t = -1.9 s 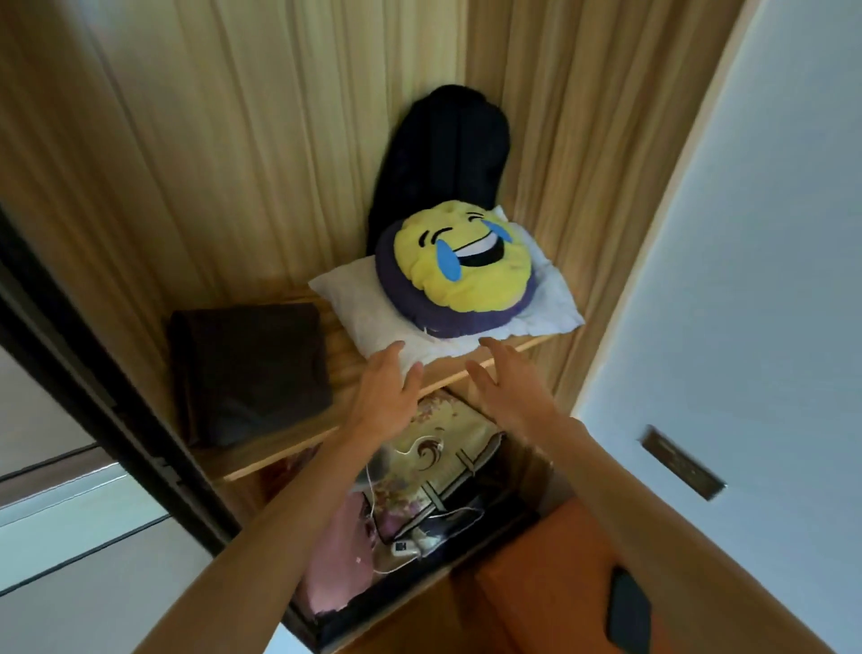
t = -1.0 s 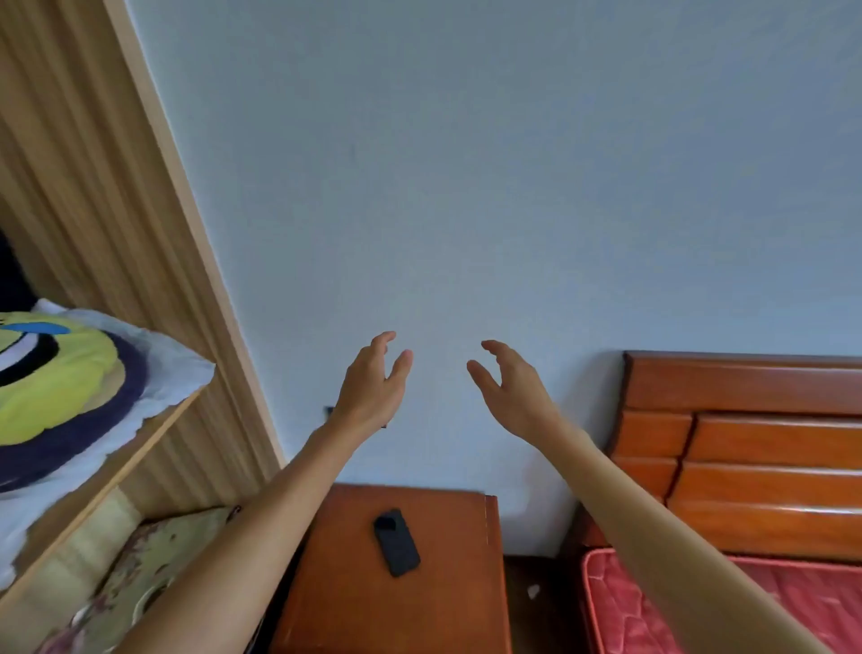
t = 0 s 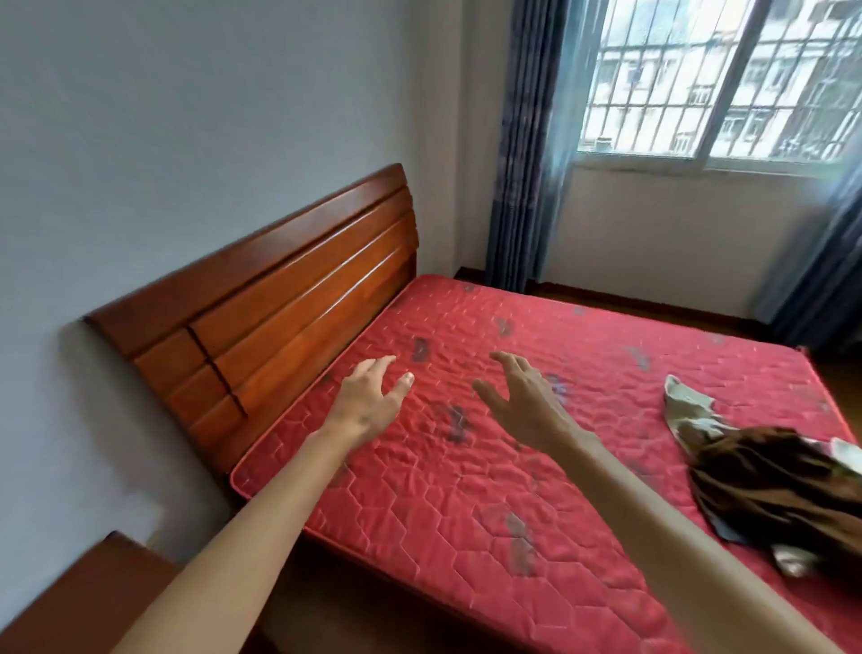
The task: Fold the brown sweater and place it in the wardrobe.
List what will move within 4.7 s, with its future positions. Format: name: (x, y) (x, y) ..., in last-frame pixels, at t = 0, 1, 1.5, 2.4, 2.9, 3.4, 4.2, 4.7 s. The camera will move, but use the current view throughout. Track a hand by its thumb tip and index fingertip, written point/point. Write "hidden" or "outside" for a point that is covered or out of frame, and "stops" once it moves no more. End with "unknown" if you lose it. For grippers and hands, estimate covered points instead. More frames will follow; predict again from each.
brown sweater with grey trim: (784, 492) (784, 492) (784, 492) (784, 492) (806, 488) (833, 483) (792, 395) (838, 391)
left hand: (409, 374)/(393, 358) (838, 429)/(805, 416) (845, 473)/(816, 467) outside outside (837, 458)/(855, 458) outside (781, 276)/(777, 289)
right hand: (476, 380)/(494, 350) outside outside outside unknown

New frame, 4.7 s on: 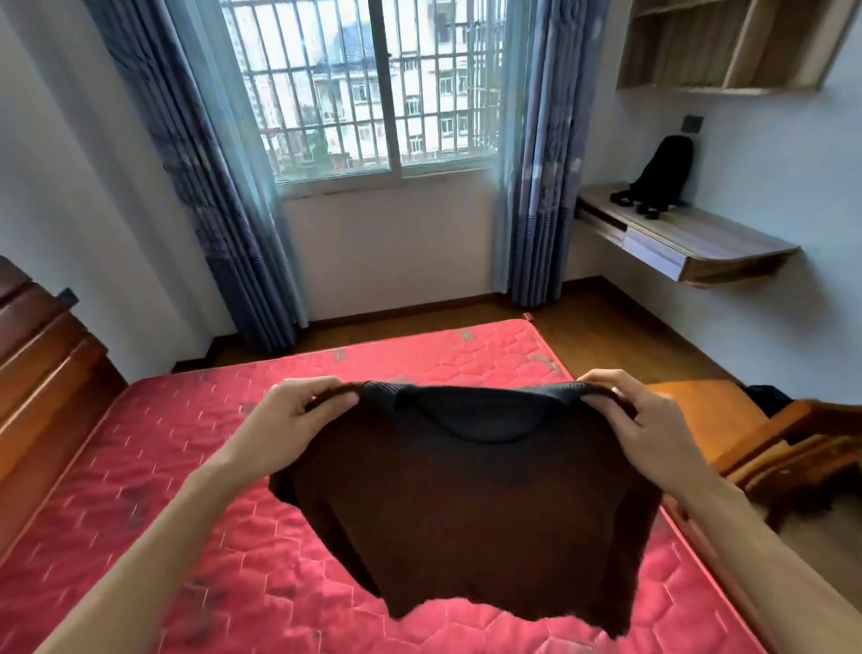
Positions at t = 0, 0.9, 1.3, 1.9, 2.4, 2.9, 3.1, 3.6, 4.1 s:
brown sweater with grey trim: (478, 512) (388, 604) (395, 610) (415, 612) (459, 593) (497, 552) (506, 544) (481, 550) (435, 614)
left hand: (357, 395)/(361, 414) (290, 471)/(271, 515) (328, 511)/(326, 516) (466, 584)/(470, 588) (562, 597)/(557, 569) (611, 546)/(582, 514) (627, 531)/(592, 504) (592, 507)/(578, 501) (402, 510)/(408, 516)
right hand: (588, 395)/(579, 381) (461, 456)/(492, 474) (430, 480)/(441, 476) (530, 651)/(552, 616) (588, 594)/(593, 586) (645, 531)/(656, 524) (628, 503)/(641, 505) (564, 470)/(561, 473) (455, 528)/(448, 522)

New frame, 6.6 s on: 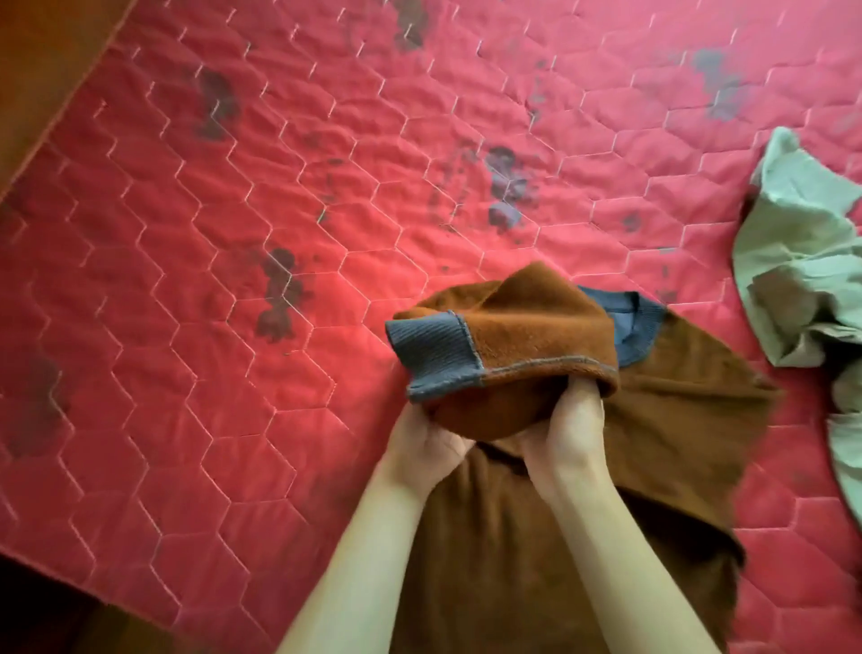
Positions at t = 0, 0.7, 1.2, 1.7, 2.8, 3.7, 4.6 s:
brown sweater with grey trim: hidden hidden (559, 509) (553, 508) (544, 531) outside (564, 425)

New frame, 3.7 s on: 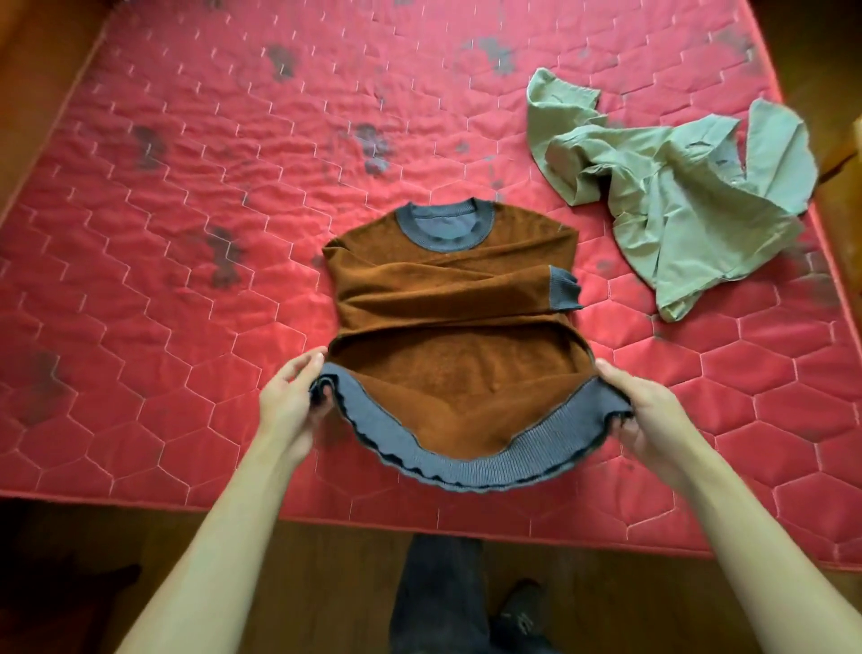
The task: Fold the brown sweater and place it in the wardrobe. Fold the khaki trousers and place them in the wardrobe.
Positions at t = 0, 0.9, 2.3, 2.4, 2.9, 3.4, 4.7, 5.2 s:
brown sweater with grey trim: (458, 351) (457, 281) (382, 251) (410, 242) stops
khaki trousers: (667, 182) (667, 182) (667, 182) (667, 182) (667, 182) (651, 197) outside outside
left hand: (324, 360)/(326, 350) (424, 243)/(430, 238) (345, 284)/(328, 256) (373, 271)/(365, 243) (570, 279)/(570, 259) (717, 290)/(674, 247) outside outside
right hand: (589, 362)/(580, 375) (531, 272)/(578, 282) (403, 304)/(388, 279) (431, 289)/(419, 269) (675, 279)/(709, 254) (715, 269)/(722, 264) outside unknown

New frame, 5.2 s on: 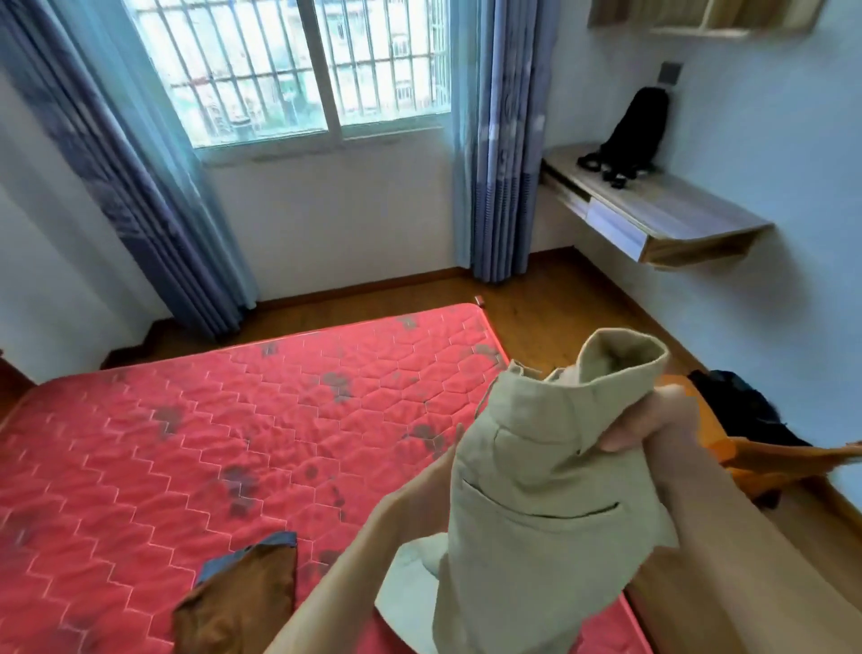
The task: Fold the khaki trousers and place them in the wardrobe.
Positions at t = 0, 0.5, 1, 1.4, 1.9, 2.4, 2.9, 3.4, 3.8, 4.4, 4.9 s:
khaki trousers: (545, 519) (596, 461) (647, 447) (685, 410) (485, 352) (385, 313) (354, 310) (384, 313) (380, 325) (354, 338) (395, 317)
left hand: (491, 467)/(497, 505) (468, 439)/(489, 328) (568, 525)/(567, 406) (400, 528)/(412, 500) (129, 281)/(154, 264) outside outside outside outside outside (12, 73)/outside
right hand: (532, 414)/(561, 408) (649, 259)/(591, 244) (654, 169)/(787, 203) outside (716, 83)/(689, 119) (569, 78)/(546, 60) outside outside outside/(420, 3) outside outside

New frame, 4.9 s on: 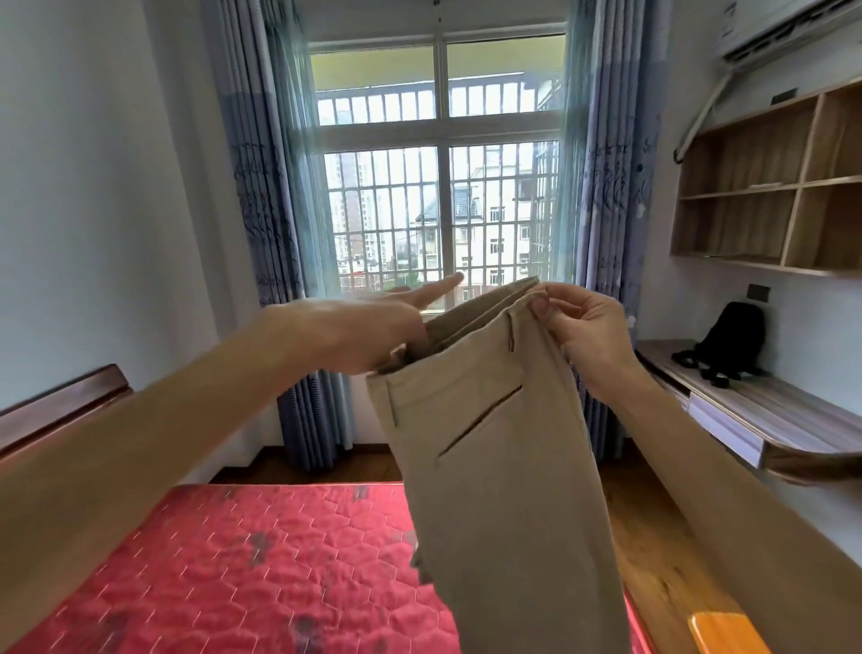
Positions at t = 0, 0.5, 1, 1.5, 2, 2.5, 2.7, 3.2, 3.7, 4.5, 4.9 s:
khaki trousers: (512, 485) (541, 472) (506, 486) (437, 473) (451, 456) (422, 398) (420, 501) outside outside outside outside
left hand: (410, 346)/(453, 311) (436, 346)/(444, 342) (466, 321)/(458, 347) (416, 321)/(409, 324) (399, 324)/(383, 306) (389, 331)/(384, 300) (394, 478)/(382, 455) outside outside outside outside
right hand: (534, 301)/(528, 294) (574, 249)/(568, 241) (631, 265)/(630, 255) (517, 306)/(521, 298) (467, 316)/(478, 308) (492, 319)/(481, 312) (490, 448)/(482, 439) outside outside outside outside

